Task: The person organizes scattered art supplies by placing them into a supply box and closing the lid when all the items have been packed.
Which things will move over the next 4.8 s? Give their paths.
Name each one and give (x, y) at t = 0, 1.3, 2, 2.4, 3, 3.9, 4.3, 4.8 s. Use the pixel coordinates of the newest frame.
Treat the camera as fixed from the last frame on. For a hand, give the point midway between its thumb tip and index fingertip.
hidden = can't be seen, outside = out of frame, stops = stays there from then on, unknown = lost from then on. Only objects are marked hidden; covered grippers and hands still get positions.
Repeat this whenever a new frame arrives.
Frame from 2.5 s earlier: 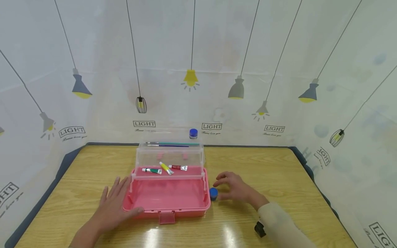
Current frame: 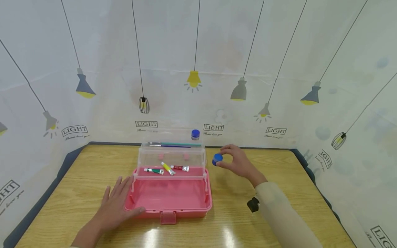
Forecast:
small paint jar with light blue lid: (217, 159) (195, 130) (186, 132) (185, 134) (184, 135) (202, 136) stops
right hand: (217, 158) (196, 130) (186, 131) (185, 134) (186, 133) (212, 137) (217, 145) (220, 151)

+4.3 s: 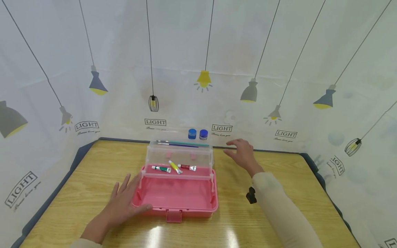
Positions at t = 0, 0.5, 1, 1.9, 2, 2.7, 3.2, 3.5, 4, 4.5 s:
pink supply box with clear lid: (177, 183) (179, 183) (195, 184) stops
left hand: (150, 184) (152, 185) (167, 186) (161, 160) (162, 159) (171, 155) stops
right hand: (225, 146) (228, 152) (233, 153) (231, 155) (230, 156) (229, 157) (230, 156) (230, 156) (228, 154) (230, 157)

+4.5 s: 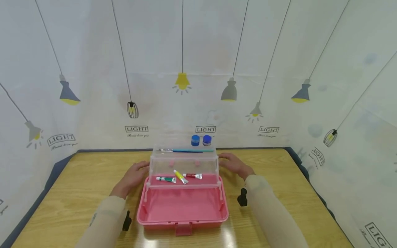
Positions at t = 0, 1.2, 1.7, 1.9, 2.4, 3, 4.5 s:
pink supply box with clear lid: (184, 190) (184, 189) (184, 188) (184, 188) (186, 185) (187, 181) (188, 182)
left hand: (154, 162) (151, 158) (152, 157) (151, 157) (151, 154) (150, 151) (147, 149)
right hand: (216, 158) (219, 151) (220, 150) (220, 150) (221, 146) (223, 145) (227, 151)

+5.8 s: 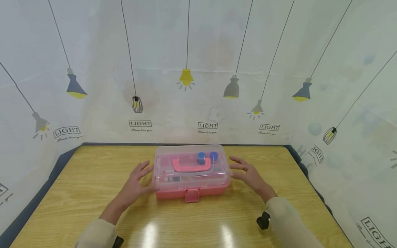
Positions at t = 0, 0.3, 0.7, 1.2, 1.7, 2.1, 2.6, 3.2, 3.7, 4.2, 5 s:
left hand: (159, 173) (160, 174) (160, 172) (162, 166) (166, 165) stops
right hand: (228, 167) (228, 165) (227, 164) (228, 161) (228, 154) (205, 181) (201, 194) (201, 195) (200, 196) (200, 193) (199, 179)

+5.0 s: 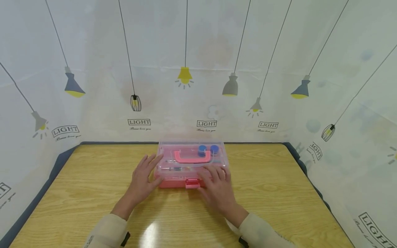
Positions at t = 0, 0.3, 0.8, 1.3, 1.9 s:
right hand: (198, 177) (200, 169) stops

